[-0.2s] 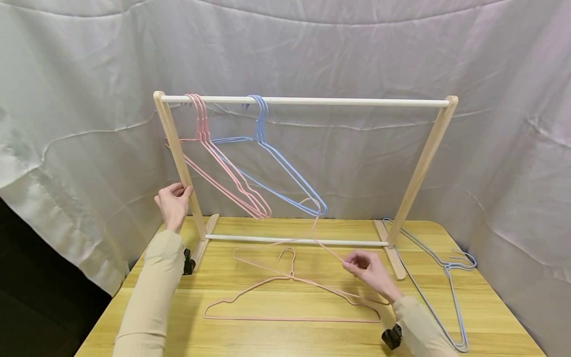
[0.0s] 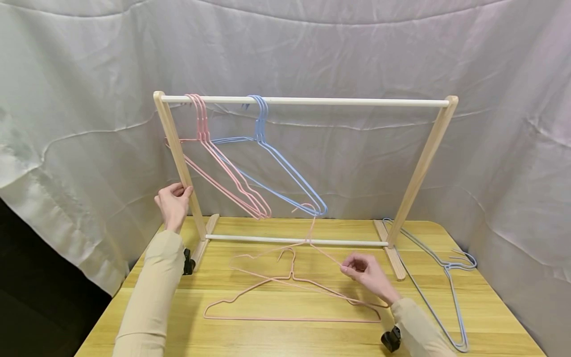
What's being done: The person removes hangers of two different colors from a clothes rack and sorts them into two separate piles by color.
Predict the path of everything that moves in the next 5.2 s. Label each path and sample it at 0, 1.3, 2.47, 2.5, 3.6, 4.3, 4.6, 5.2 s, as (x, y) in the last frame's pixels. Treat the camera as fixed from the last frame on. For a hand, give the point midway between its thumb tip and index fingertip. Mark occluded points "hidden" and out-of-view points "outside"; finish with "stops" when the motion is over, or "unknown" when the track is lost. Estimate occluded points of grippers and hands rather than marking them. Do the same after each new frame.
pink wire hanger: (308, 255) (292, 283) stops
right hand: (343, 270) (329, 289) (327, 295) (327, 295) (327, 293) (318, 177) (298, 173) (298, 171)

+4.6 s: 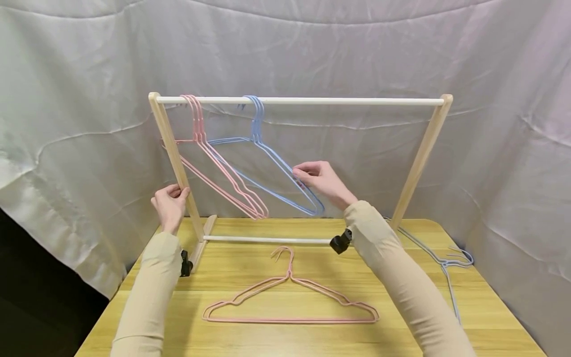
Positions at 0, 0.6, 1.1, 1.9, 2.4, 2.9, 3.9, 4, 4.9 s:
blue wire hanger: (261, 151) (262, 150) (271, 149) (286, 142) (303, 152) (325, 164) (394, 182) (403, 186) (458, 203)
right hand: (295, 173) (295, 171) (301, 169) (316, 170) (334, 182) (354, 196) (408, 222) (416, 225) (455, 243)

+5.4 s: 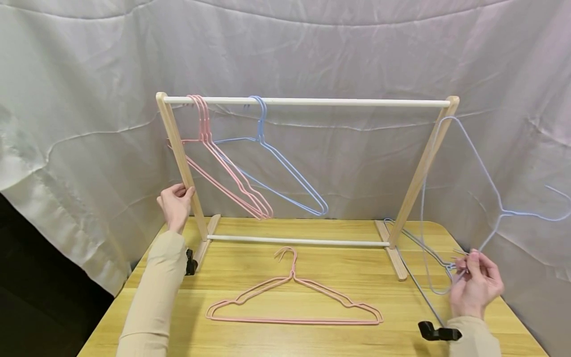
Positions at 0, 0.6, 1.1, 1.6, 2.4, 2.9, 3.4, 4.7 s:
blue wire hanger: (488, 212) (492, 224) (470, 236) (452, 249) (450, 254) (445, 264) (443, 268) (443, 268)
right hand: (476, 251) (485, 259) (476, 266) (468, 276) (466, 283) (464, 290) (458, 274) (303, 173)

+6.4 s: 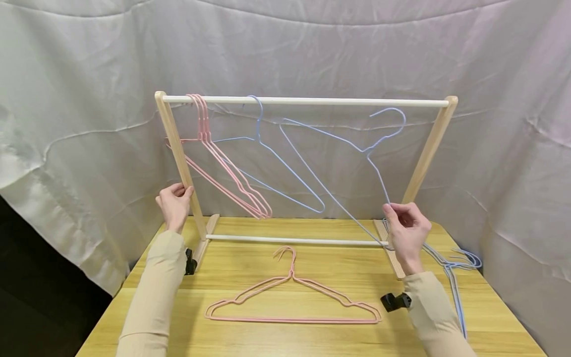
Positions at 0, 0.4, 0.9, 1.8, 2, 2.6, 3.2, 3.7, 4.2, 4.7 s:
blue wire hanger: (356, 162) (383, 171) (415, 179) (471, 199) (478, 203) (495, 218) (460, 240) (448, 248) (446, 254) (445, 258)
right hand: (389, 206) (410, 218) (436, 229) (470, 249) (474, 252) (486, 266) (471, 279) (465, 285) (464, 289) unknown

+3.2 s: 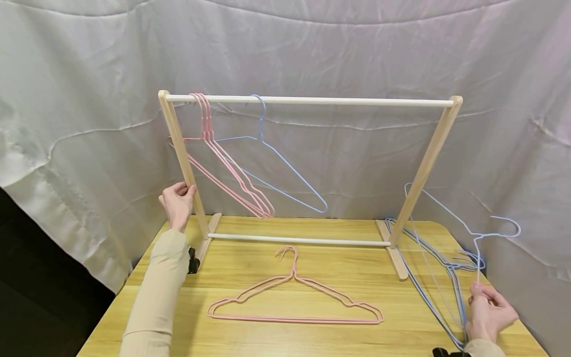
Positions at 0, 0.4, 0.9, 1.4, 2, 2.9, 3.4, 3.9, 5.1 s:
blue wire hanger: (464, 241) (452, 249) (449, 255) (448, 260) (447, 266) stops
blue wire hanger: (261, 150) (261, 150) (261, 150) (261, 150) (261, 150) (261, 150) (261, 150) (260, 150) (288, 151)
right hand: (475, 281) (469, 286) (467, 291) unknown

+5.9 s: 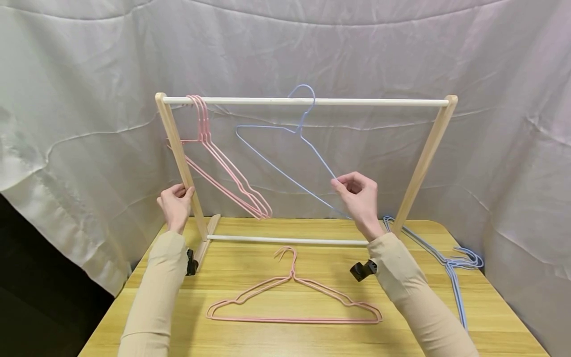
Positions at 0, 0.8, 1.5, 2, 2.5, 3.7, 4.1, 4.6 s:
blue wire hanger: (294, 144) (310, 151) (335, 160) (356, 167) (384, 174) (455, 186) (474, 192) (498, 201)
right hand: (336, 183) (351, 194) (372, 208) (389, 217) (409, 227) (459, 245) (470, 250) (480, 258)

